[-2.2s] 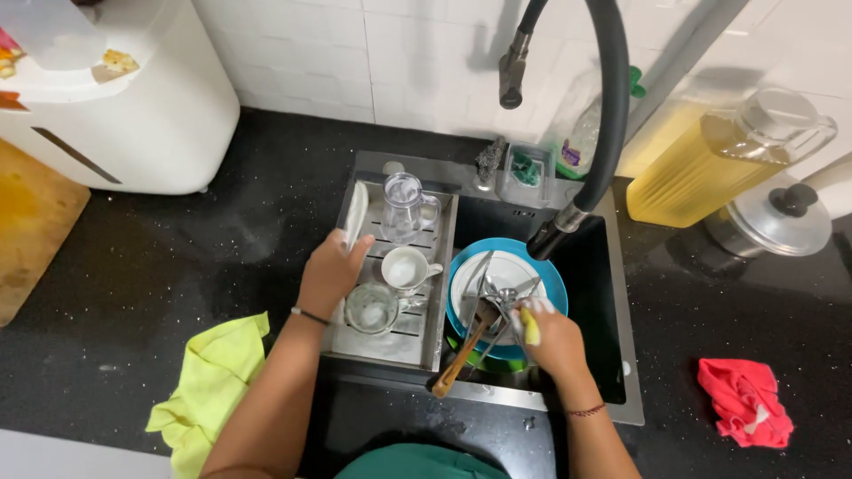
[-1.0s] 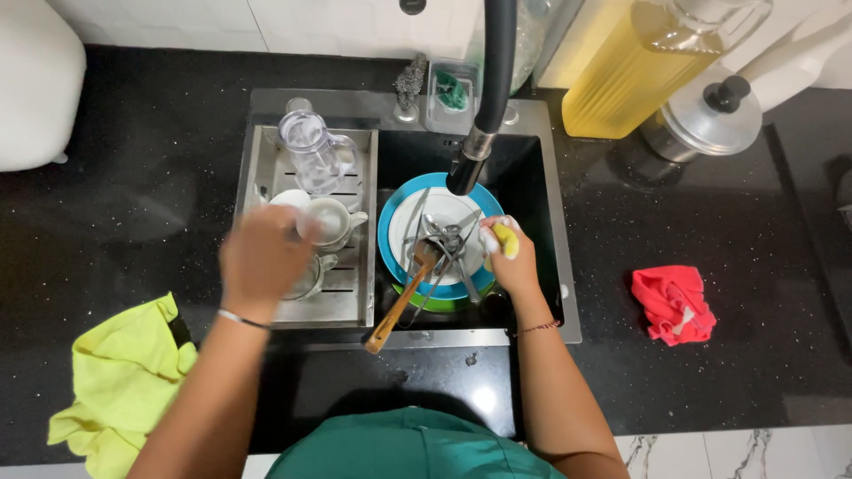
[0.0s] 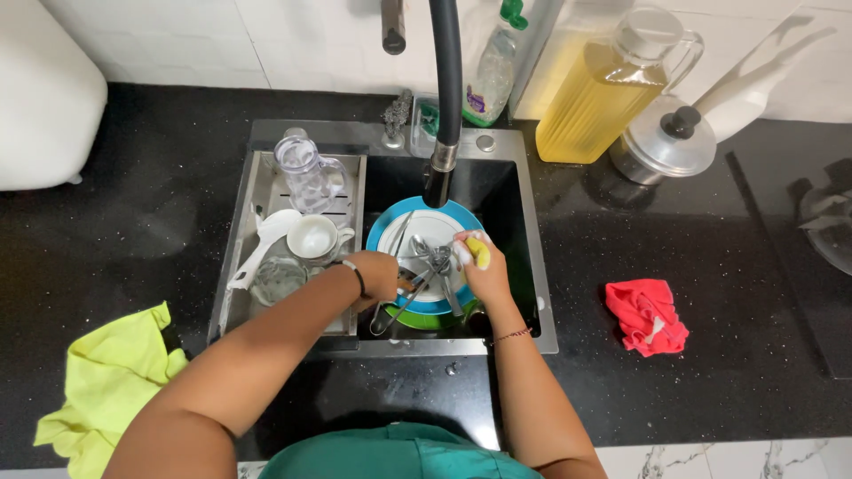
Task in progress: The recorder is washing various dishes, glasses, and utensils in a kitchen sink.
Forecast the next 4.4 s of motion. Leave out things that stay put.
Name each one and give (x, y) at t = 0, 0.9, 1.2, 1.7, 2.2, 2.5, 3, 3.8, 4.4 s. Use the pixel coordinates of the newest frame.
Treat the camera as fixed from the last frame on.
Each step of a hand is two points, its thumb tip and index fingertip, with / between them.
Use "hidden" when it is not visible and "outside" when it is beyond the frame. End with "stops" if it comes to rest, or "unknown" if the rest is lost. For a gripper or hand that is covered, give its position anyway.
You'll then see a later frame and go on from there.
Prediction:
wooden slotted spatula: (403, 282) (402, 276) (389, 273) (377, 265) (382, 266) (366, 271) (413, 270) (452, 269) (448, 262)
soapy yellow sponge: (474, 251) (431, 286) (428, 290) (431, 290) (430, 294) (455, 279) (489, 233) (515, 193) (513, 205)
metal kitchen tongs: (402, 301) (396, 302) (400, 304) (399, 300) (402, 303) (429, 285) stops
left hand: (381, 292)/(378, 290) (389, 289)/(385, 289) (390, 269)/(395, 272) (366, 264)/(380, 264) (354, 273)/(364, 260) (350, 312)/(359, 288) (396, 324)/(395, 287) (439, 314)/(444, 285) (436, 313)/(435, 278)
right hand: (455, 245)/(455, 241) (432, 288)/(421, 271) (433, 288)/(429, 283) (436, 287)/(428, 285) (436, 294)/(425, 288) (448, 287)/(436, 268) (496, 220)/(476, 216) (503, 202)/(491, 190) (486, 211)/(491, 206)

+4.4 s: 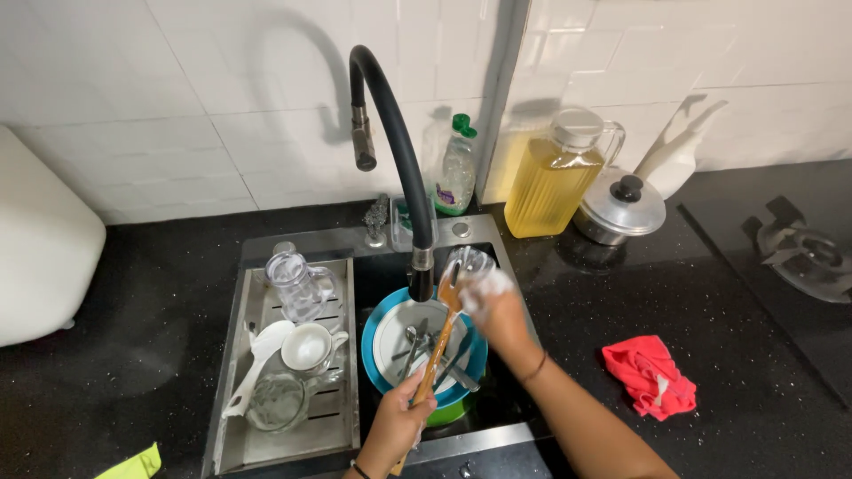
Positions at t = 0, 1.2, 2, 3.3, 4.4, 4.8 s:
wooden slotted spatula: (438, 347) (437, 352) (425, 345) (434, 364) (445, 363) (437, 371)
soapy yellow sponge: (487, 285) (473, 275) (506, 279) (453, 307) (468, 289) (452, 297)
left hand: (434, 403)/(428, 366) (433, 403)/(427, 366) (417, 401)/(409, 385) (428, 408)/(423, 374) (439, 413)/(434, 376) (435, 414)/(432, 376)
right hand: (464, 294)/(468, 288) (458, 305)/(469, 300) (498, 267)/(493, 275) (448, 327)/(432, 316) (456, 276)/(451, 274) (439, 316)/(433, 304)

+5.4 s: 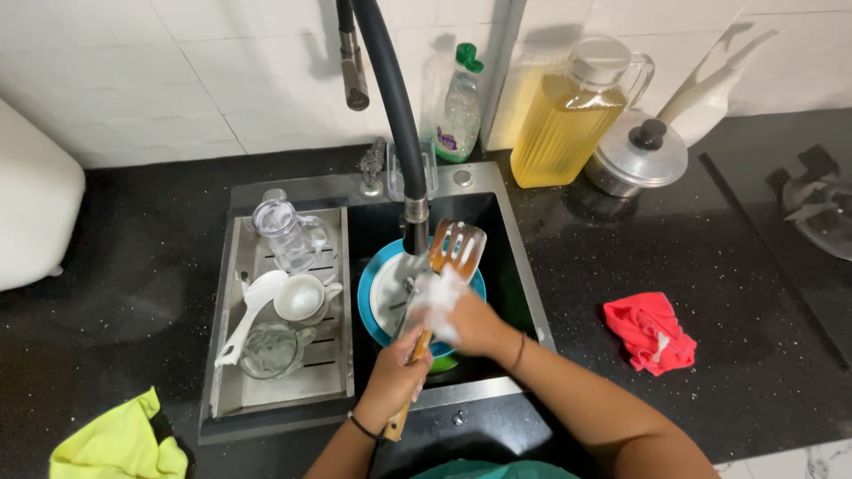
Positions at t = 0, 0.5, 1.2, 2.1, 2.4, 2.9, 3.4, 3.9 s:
wooden slotted spatula: (433, 319) (430, 315) (476, 298) (334, 311) (342, 315) (343, 315) (345, 305) (274, 282)
soapy yellow sponge: (437, 297) (473, 330) (488, 317) (389, 321) (390, 322) (380, 329) (381, 333) (375, 341)
left hand: (431, 358)/(432, 321) (430, 354)/(427, 318) (445, 389)/(419, 328) (334, 312)/(350, 307) (334, 306)/(353, 311) (331, 313)/(352, 317) (334, 307)/(356, 306) (313, 300)/(332, 294)
right hand: (426, 328)/(419, 321) (472, 314)/(459, 310) (476, 309)/(479, 309) (379, 330)/(390, 309) (379, 328)/(395, 314) (370, 342)/(382, 323) (370, 340)/(384, 326) (358, 349)/(372, 321)

